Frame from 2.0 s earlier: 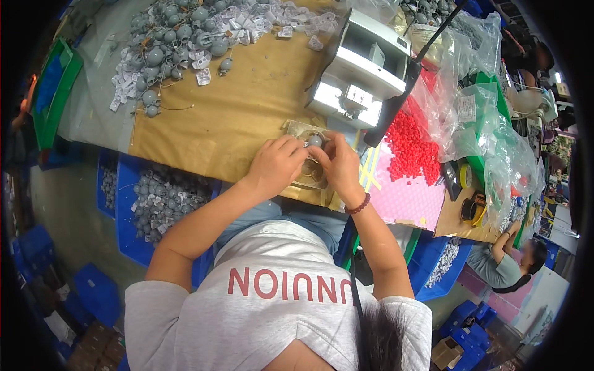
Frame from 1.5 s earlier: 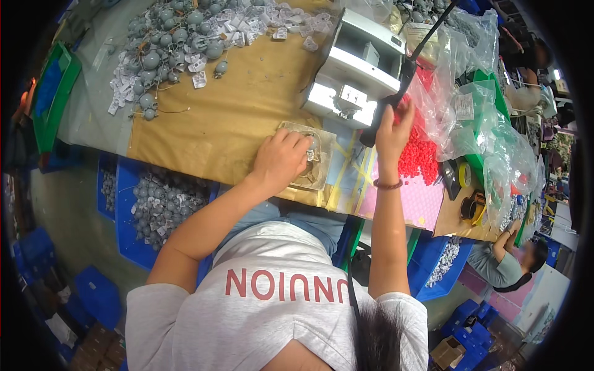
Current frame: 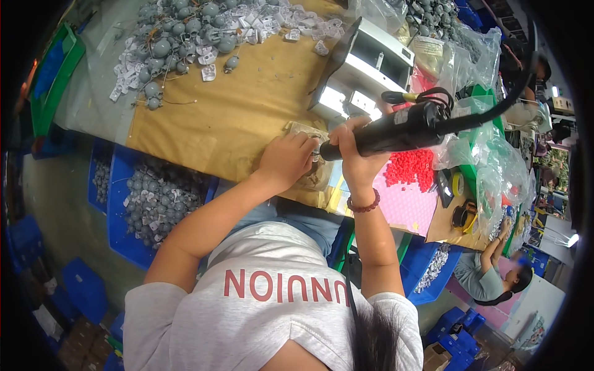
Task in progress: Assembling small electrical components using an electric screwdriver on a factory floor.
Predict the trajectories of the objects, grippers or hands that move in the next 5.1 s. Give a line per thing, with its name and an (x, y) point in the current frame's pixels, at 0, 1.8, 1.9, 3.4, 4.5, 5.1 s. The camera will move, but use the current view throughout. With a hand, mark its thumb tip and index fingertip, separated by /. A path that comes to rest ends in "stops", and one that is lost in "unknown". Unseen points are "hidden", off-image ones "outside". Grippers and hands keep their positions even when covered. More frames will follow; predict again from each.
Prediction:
black electric screwdriver: (390, 133) (403, 123) (402, 120) (396, 114) stops
left hand: (309, 157)/(315, 143) (309, 159)/(314, 144) (309, 160)/(314, 144) (201, 98)/(208, 87) (246, 45)/(255, 32) (233, 103)/(244, 95)
right hand: (339, 129)/(381, 99) (392, 133)/(405, 126) (386, 137)/(398, 129) (336, 183)/(333, 177) (420, 173)/(417, 165) (408, 181)/(415, 173)

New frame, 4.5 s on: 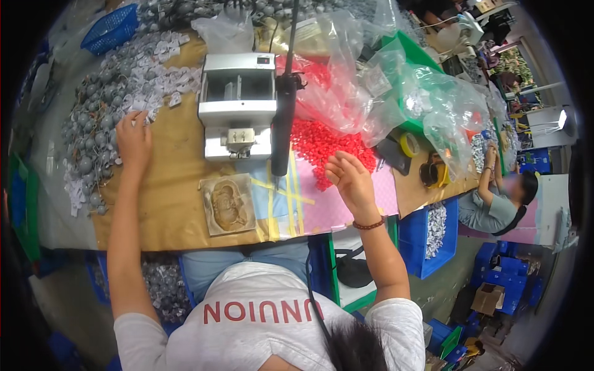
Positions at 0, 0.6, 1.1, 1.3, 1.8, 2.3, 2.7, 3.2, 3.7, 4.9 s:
grey ball with wire: hidden (138, 165) (140, 157) (132, 159) (135, 136) (164, 179) (159, 182) (172, 207) (218, 232) (159, 198)
left hand: (143, 130)/(144, 116) (157, 183)/(161, 172) (135, 169)/(134, 147) (137, 165)/(131, 144) (138, 149)/(125, 136) (166, 204)/(165, 183) (145, 160)/(147, 148) (180, 217)/(177, 190) (232, 237)/(218, 220) (155, 164)/(151, 155)
right hand: (345, 162)/(339, 155) (345, 172)/(348, 161) (444, 150)/(448, 145) (500, 134)/(505, 133) (470, 96)/(470, 89) (391, 94)/(389, 78) (390, 108)/(390, 93) (232, 209)/(216, 182) (250, 231)/(244, 225) (188, 184)/(185, 180)

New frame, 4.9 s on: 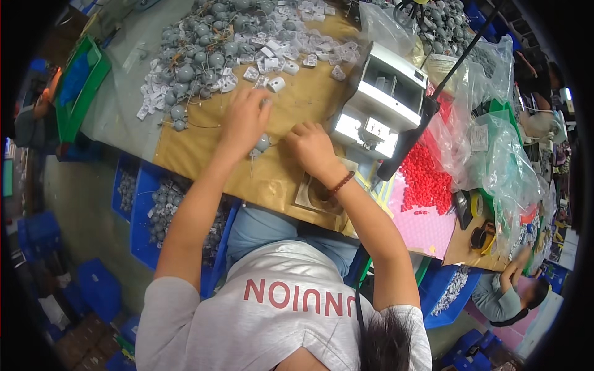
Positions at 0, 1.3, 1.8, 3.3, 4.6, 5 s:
grey ball with wire: (262, 142) (262, 142) (263, 147) hidden (333, 170) (332, 169)
left hand: (268, 110)/(267, 99) (320, 186)/(326, 175) (266, 157)/(261, 137) (311, 194)/(325, 179) (322, 184)/(330, 169) (324, 183)/(332, 169)
right hand: (292, 145)/(291, 140) (341, 189)/(344, 185) (330, 189)/(331, 175) (355, 191)/(353, 175) (331, 179)/(346, 158) (405, 137)/(420, 131)

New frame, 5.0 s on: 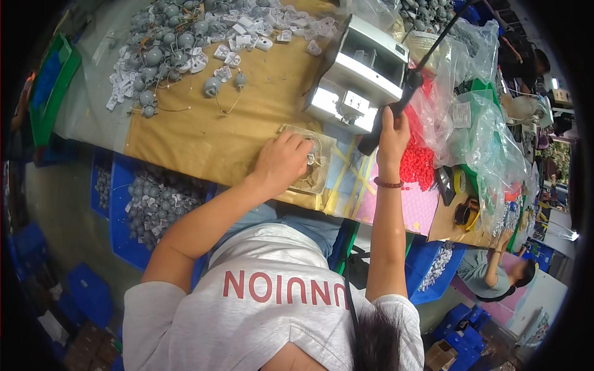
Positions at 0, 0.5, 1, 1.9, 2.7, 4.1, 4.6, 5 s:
black electric screwdriver: (390, 111) (425, 86) (387, 124) (379, 166) (388, 104) stops
white plastic housing: (223, 73) (223, 73) (223, 73) (223, 73) (223, 73) (230, 66) (193, 53) (304, 164)
left hand: (302, 162)/(310, 146) (303, 161)/(309, 146) (303, 161)/(309, 146) (303, 163)/(310, 145) (302, 163)/(306, 148) (228, 69)/(232, 60) (192, 60)/(191, 54) (295, 154)/(303, 150)
right hand: (387, 113)/(401, 108) (386, 69)/(412, 57) (343, 121)/(375, 91) (327, 151)/(336, 145) (317, 145)/(318, 139) (384, 187)/(385, 183) (386, 170)/(386, 167) (345, 167)/(346, 162)

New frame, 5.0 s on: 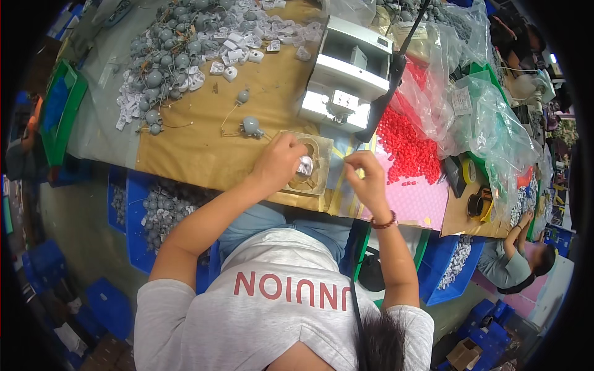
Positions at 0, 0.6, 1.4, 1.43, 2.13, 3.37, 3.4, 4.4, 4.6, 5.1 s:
grey ball with wire: (250, 126) (250, 126) (245, 123) (240, 121) (264, 182) hidden hidden (347, 151) (342, 143) (310, 149)
white plastic housing: (304, 166) (306, 162) (301, 158) (303, 159) (301, 159) (304, 154) (304, 153) (305, 158) (304, 158) (300, 156)
left hand: (295, 157)/(302, 153) (303, 166)/(308, 153) (249, 132)/(252, 112) (244, 129)/(249, 110) (279, 187)/(276, 171) (288, 176)/(298, 151) (287, 176)/(298, 151) (289, 173)/(304, 161) stops
right hand: (346, 167)/(347, 161) (313, 166)/(314, 162) (307, 167)/(307, 155) (307, 167)/(309, 154) (309, 184)/(301, 176) (315, 180)/(308, 167) (315, 179)/(308, 167) (342, 157)/(340, 144) (333, 152)/(334, 134) (305, 159)/(318, 144)

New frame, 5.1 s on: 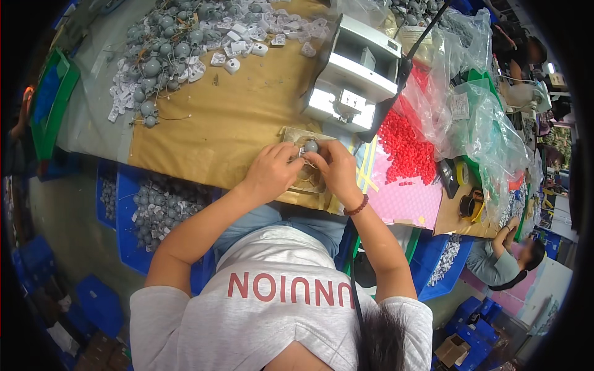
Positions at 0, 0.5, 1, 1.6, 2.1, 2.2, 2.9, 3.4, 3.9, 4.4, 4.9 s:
black electric screwdriver: (386, 100) (387, 100) (423, 119) (388, 73) (373, 125) (374, 128) (363, 164) (372, 129) (391, 106) stops
grey ball with wire: (311, 147) (311, 147) (311, 147) (312, 148) (312, 148) (310, 147) (313, 149) (312, 147) (312, 152) (309, 154) (241, 185)
white plastic housing: (302, 154) (310, 160) (310, 160) (311, 159) (312, 159) (311, 158) (313, 161) (309, 153) (305, 160) (304, 158) hidden
left hand: (292, 171)/(302, 158) (303, 162)/(311, 144) (304, 161)/(311, 145) (305, 160)/(310, 146) (304, 160)/(311, 146) (304, 159)/(311, 146) (307, 163)/(309, 152) (306, 161)/(308, 142) (303, 164)/(307, 148) (303, 164)/(308, 148) (231, 198)/(237, 182)
right hand: (307, 157)/(320, 142) (379, 109)/(401, 98) (400, 110)/(413, 101) (363, 64)/(376, 60) (339, 124)/(359, 92) (332, 131)/(351, 102) (319, 162)/(340, 141) (333, 131)/(345, 122) (341, 141)/(345, 131) (317, 123)/(313, 124) (352, 135)/(346, 134)

